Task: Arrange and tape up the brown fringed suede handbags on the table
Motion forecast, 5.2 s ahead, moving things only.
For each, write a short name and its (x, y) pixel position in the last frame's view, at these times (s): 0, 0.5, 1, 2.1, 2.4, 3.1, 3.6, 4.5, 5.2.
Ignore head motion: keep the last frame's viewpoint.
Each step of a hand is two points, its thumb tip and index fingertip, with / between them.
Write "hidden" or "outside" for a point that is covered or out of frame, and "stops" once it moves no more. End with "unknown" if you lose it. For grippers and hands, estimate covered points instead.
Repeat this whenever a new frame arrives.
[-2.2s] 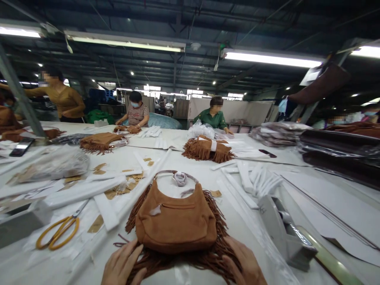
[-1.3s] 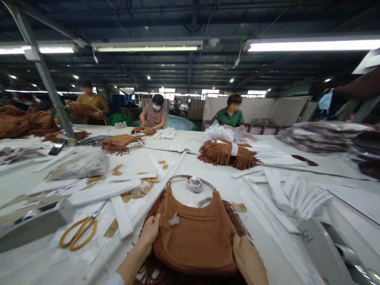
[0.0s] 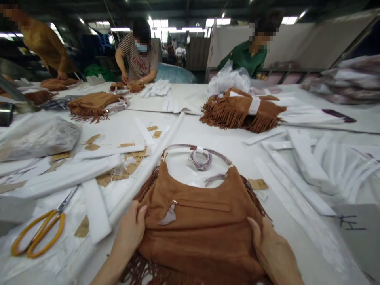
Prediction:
brown fringed suede handbag: (199, 226) (197, 225) (197, 231) (199, 230) (198, 230) (200, 224) (199, 229) (196, 232) (196, 237)
left hand: (143, 206)/(141, 214) (146, 205)/(144, 209) (139, 207)/(141, 206) (172, 261)/(178, 260) (177, 265)/(179, 263) (182, 270)/(191, 259) (197, 272)/(198, 264) (173, 237)/(168, 236) (170, 241)/(166, 242)
right hand: (249, 219)/(255, 227) (248, 218)/(254, 224) (255, 222)/(256, 228) (245, 271)/(231, 273) (238, 279)/(230, 273) (237, 276)/(220, 271) outside/(207, 267) (217, 250)/(226, 256) (220, 240)/(219, 242)

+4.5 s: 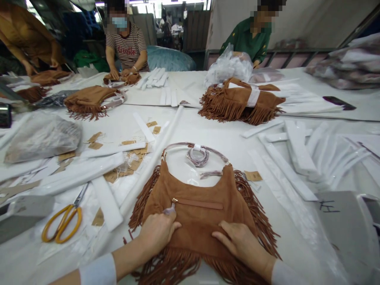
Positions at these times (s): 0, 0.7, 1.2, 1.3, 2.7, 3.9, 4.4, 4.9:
white foam strip: (300, 148) (300, 148) (300, 148) (300, 148) (300, 148) (306, 149) (278, 147) (202, 207)
left hand: (176, 222)/(171, 221) (174, 225)/(170, 226) (184, 238)/(193, 232) (186, 235)/(195, 229) (204, 248)/(213, 235) unknown
right hand: (214, 231)/(221, 235) (216, 223)/(216, 224) (217, 224)/(214, 224) (217, 224)/(214, 224) (238, 221)/(235, 227) (292, 167)/(296, 172) (291, 170)/(290, 159) (216, 225)/(209, 209)

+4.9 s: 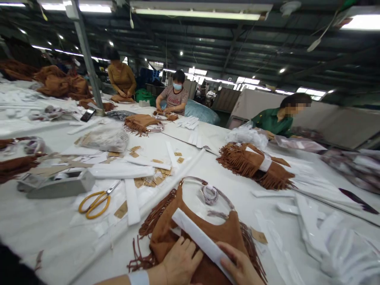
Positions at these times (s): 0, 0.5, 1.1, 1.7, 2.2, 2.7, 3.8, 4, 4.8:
brown fringed suede handbag: (196, 245) (197, 247) (197, 251) (197, 253) (198, 251) (198, 248) (195, 239) (195, 240) (195, 251)
white foam strip: (205, 242) (189, 251) (199, 264) (200, 263) (199, 263) (199, 253) (194, 246) (195, 246) (199, 252)
clear plastic band: hidden hidden hidden hidden hidden hidden (206, 206) (207, 196) (208, 205)
left hand: outside/(204, 250) (201, 284)/(202, 282) (199, 278)/(195, 264) (197, 265)/(194, 261) (197, 261)/(196, 258) (196, 251)/(194, 257) (198, 266)/(202, 259) (198, 268)/(203, 259) (194, 268)/(203, 262)
right hand: (219, 255)/(213, 243) (211, 264)/(204, 252) (231, 268)/(222, 259) outside (209, 272)/(208, 268) (208, 257)/(207, 258) (206, 200)/(206, 205) (208, 199)/(208, 203) (213, 203)/(212, 205)

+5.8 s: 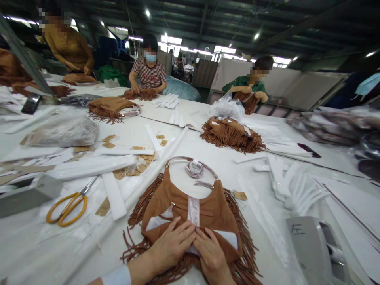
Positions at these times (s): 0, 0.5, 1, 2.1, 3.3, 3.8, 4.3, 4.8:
clear plastic band: (194, 217) (192, 221) (193, 223) (191, 223) (191, 227) stops
left hand: (185, 244)/(198, 235) (185, 244)/(194, 239) (183, 243)/(191, 241) (188, 250)/(194, 238) (178, 255)/(195, 243) stops
right hand: (200, 248)/(189, 240) (195, 213)/(190, 201) (199, 200)/(199, 191) (182, 182)/(181, 176) outside/(192, 273) outside/(190, 277) outside outside/(183, 279)

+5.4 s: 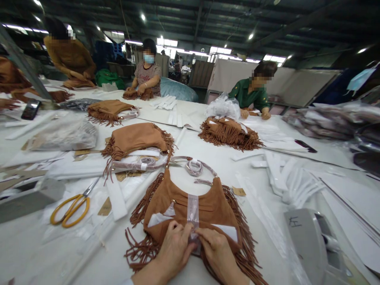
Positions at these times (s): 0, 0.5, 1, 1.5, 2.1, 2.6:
left hand: (190, 242)/(194, 230) (189, 233)/(192, 217) (191, 229)/(193, 217) (190, 227)/(194, 226) (199, 264)/(200, 233) (200, 263)/(199, 234)
right hand: (201, 234)/(192, 233) (197, 238)/(193, 218) (198, 219)/(199, 228) (197, 218)/(199, 225) (196, 217)/(200, 224) (203, 229)/(195, 219)

